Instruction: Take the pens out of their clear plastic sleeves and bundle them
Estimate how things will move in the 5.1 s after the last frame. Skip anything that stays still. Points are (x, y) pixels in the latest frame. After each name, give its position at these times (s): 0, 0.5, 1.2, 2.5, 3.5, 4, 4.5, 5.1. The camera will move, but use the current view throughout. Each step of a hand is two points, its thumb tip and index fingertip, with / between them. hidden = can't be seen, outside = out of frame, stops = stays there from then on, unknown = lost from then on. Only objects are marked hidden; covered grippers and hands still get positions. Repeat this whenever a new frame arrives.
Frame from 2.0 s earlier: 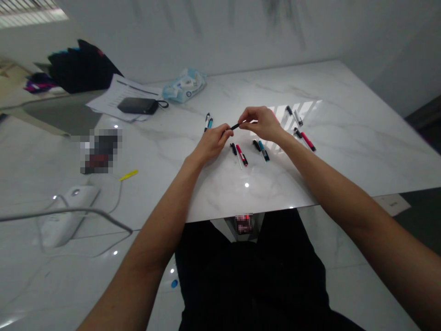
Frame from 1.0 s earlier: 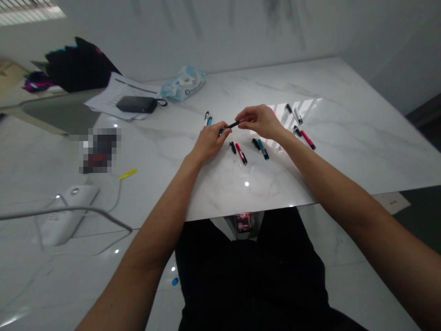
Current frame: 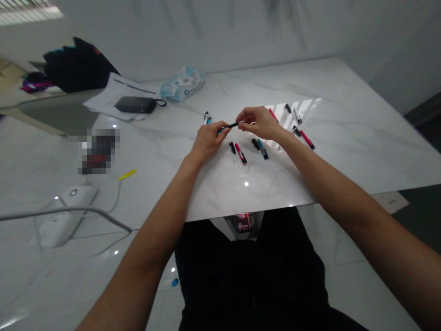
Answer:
teal and black pen: (227, 127) (227, 126) (228, 129) (226, 127) (220, 127) (240, 118) (232, 121) (205, 128)
left hand: (230, 129)/(231, 130) (230, 129)/(232, 129) (232, 130)/(233, 134) (230, 129)/(231, 134) (210, 107)/(214, 106) (202, 111)/(205, 112) (196, 122)/(200, 119) (200, 129)/(204, 122)
right hand: (232, 125)/(236, 124) (232, 122)/(238, 126) (232, 125)/(239, 128) (230, 125)/(236, 127) (230, 128)/(232, 128) (253, 120)/(249, 121) (240, 129)/(236, 122) (206, 136)/(209, 132)

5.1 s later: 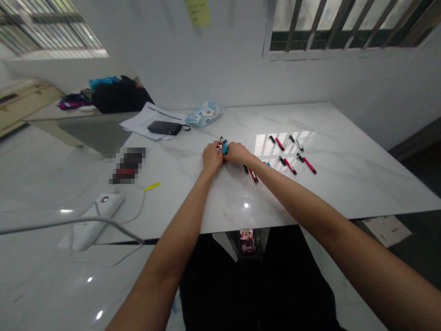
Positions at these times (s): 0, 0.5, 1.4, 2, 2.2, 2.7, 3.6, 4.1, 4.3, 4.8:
teal and black pen: (225, 150) (224, 152) (204, 146) (208, 150) stops
teal and black pen: (223, 148) (221, 150) (203, 145) (206, 148) stops
white and black pen: (220, 144) (219, 146) (204, 141) (206, 144) stops
black pen top: (245, 169) (245, 169) (245, 169) (246, 149) (239, 147) (229, 145) (238, 152) hidden hidden hidden
left hand: (219, 150)/(223, 145) (228, 151)/(225, 148) (207, 151)/(209, 148) (244, 148)/(242, 145) (242, 153)/(240, 146) (230, 150)/(232, 144) (247, 154)/(242, 152) stops
right hand: (224, 156)/(226, 153) (230, 156)/(230, 153) (247, 173)/(237, 160) (245, 156)/(240, 138) (241, 159)/(237, 140) (241, 165)/(238, 165) (243, 152)/(244, 149) (242, 152)/(243, 151) (242, 151)/(243, 151) (242, 151)/(245, 156)

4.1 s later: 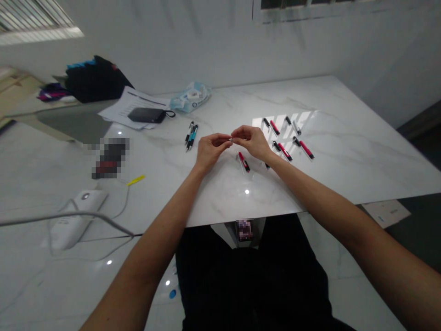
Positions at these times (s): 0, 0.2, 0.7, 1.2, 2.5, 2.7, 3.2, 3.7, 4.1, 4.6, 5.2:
red and black pen: (244, 162) (244, 162) (244, 162) (244, 162) (244, 157) (235, 144) (228, 142) (224, 139) (229, 143) (235, 150) (234, 148)
black pen top: hidden hidden hidden hidden (223, 136) (224, 136) (223, 134) (218, 131) (224, 134) (233, 141) (232, 139)
left hand: (236, 143)/(232, 139) (236, 142)/(231, 141) (237, 143)/(232, 141) (238, 145)/(232, 143) (232, 142)/(227, 136) (233, 142)/(229, 138) (230, 139)/(228, 137) (226, 136)/(224, 134) (232, 140)/(231, 137) (238, 148)/(239, 145) (237, 146)/(238, 142)
right hand: (229, 139)/(231, 137) (229, 138)/(231, 138) (229, 138)/(234, 143) (231, 140)/(236, 147) (246, 169)/(231, 150) (237, 157)/(225, 133) (233, 159)/(225, 134) (236, 165)/(234, 166) (232, 139)/(234, 136) (236, 127)/(237, 129) (237, 130)/(233, 133)

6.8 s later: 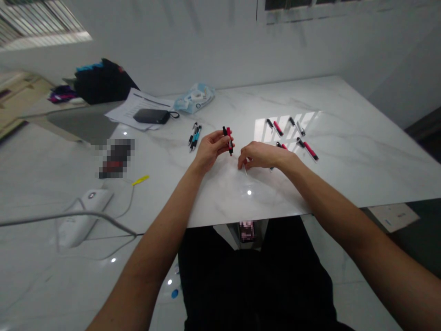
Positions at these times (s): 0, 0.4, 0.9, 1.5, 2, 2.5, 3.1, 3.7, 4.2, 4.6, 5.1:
red and black pen: (229, 141) (230, 141) (229, 143) (232, 145) (222, 135) (214, 143) (219, 143) (220, 144) (221, 145) (222, 145) (226, 147)
black pen top: (225, 131) (225, 132) (228, 137) (232, 141) (215, 128) hidden hidden hidden hidden hidden hidden
thin white pen refill: (245, 170) (245, 170) (246, 150) (248, 119) (213, 112) (216, 123) (231, 134) (236, 135) (237, 135) (233, 131) (231, 129)
left hand: (232, 138)/(230, 134) (233, 138)/(231, 134) (235, 142)/(233, 138) (237, 147)/(237, 142) (225, 131)/(222, 130) (217, 125)/(217, 139) (228, 134)/(221, 149) (229, 140)/(223, 152) (230, 140)/(224, 152) (231, 133)/(225, 149) (231, 126)/(229, 149)
right hand: (247, 167)/(239, 170) (246, 167)/(242, 172) (243, 130)/(239, 134) (239, 129)/(238, 133) (239, 158)/(232, 154) (240, 160)/(233, 161) (246, 133)/(246, 128) (241, 130)/(246, 126) (241, 132)/(246, 128) (242, 127)/(242, 128) (233, 144)/(229, 140)

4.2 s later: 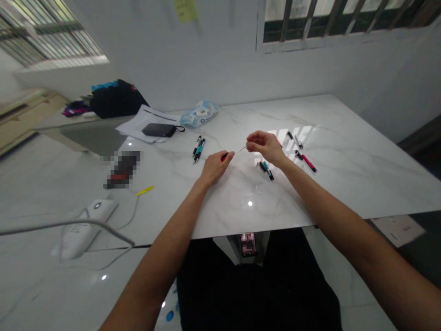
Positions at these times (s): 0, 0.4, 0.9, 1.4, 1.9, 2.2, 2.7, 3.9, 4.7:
red and black pen: (224, 157) (225, 158) (229, 159) (232, 161) (224, 154) (222, 155) (223, 157) (234, 159) (235, 158)
black pen top: hidden hidden hidden hidden (251, 140) (247, 141) (249, 145) (245, 154) (241, 155)
thin white pen refill: (240, 150) (236, 146) (234, 144) (238, 148) (230, 140) (234, 146) (237, 148) hidden hidden
left hand: (233, 153)/(227, 163) (234, 146)/(228, 161) (235, 141)/(232, 161) (237, 145)/(240, 161) (229, 139)/(231, 158) (230, 149)/(228, 162) (232, 151)/(228, 164) (239, 159)/(238, 163) (238, 159)/(238, 163)
right hand: (243, 145)/(247, 141) (244, 141)/(244, 141) (236, 157)/(232, 153) (238, 152)/(239, 152) (248, 136)/(245, 135) (245, 144)/(242, 141) (245, 148)/(241, 144) (239, 158)/(239, 151) (244, 155)/(245, 156)

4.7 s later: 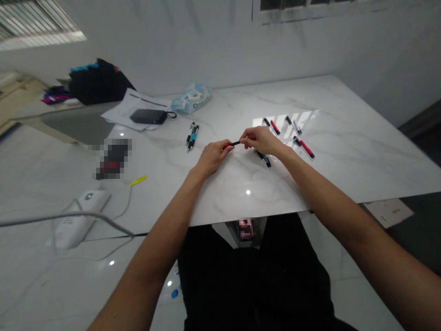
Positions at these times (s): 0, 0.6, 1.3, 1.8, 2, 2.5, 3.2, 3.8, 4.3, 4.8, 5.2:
red and black pen: (229, 145) (231, 146) (230, 146) (231, 145) (230, 145) (228, 141) (230, 131) (211, 137) (196, 136) (196, 134) hidden
black pen top: (236, 143) (238, 144) (235, 144) (235, 143) (236, 143) (234, 140) (239, 131) hidden hidden hidden hidden
left hand: (233, 147)/(233, 151) (234, 148)/(233, 153) (235, 147)/(234, 152) (235, 147)/(235, 152) (235, 147)/(234, 153) (230, 138)/(229, 139) (220, 136)/(218, 127) (187, 137)/(187, 127) (186, 138)/(186, 128) (201, 137)/(201, 126) (204, 139)/(206, 128)
right hand: (239, 142)/(240, 144) (238, 139)/(243, 146) (235, 141)/(241, 145) (235, 140)/(241, 145) (236, 144)/(239, 143) (235, 140)/(238, 140) (240, 133)/(241, 132) (212, 147)/(212, 140) (196, 147)/(196, 142) (261, 146)/(246, 130) (260, 156)/(248, 146)

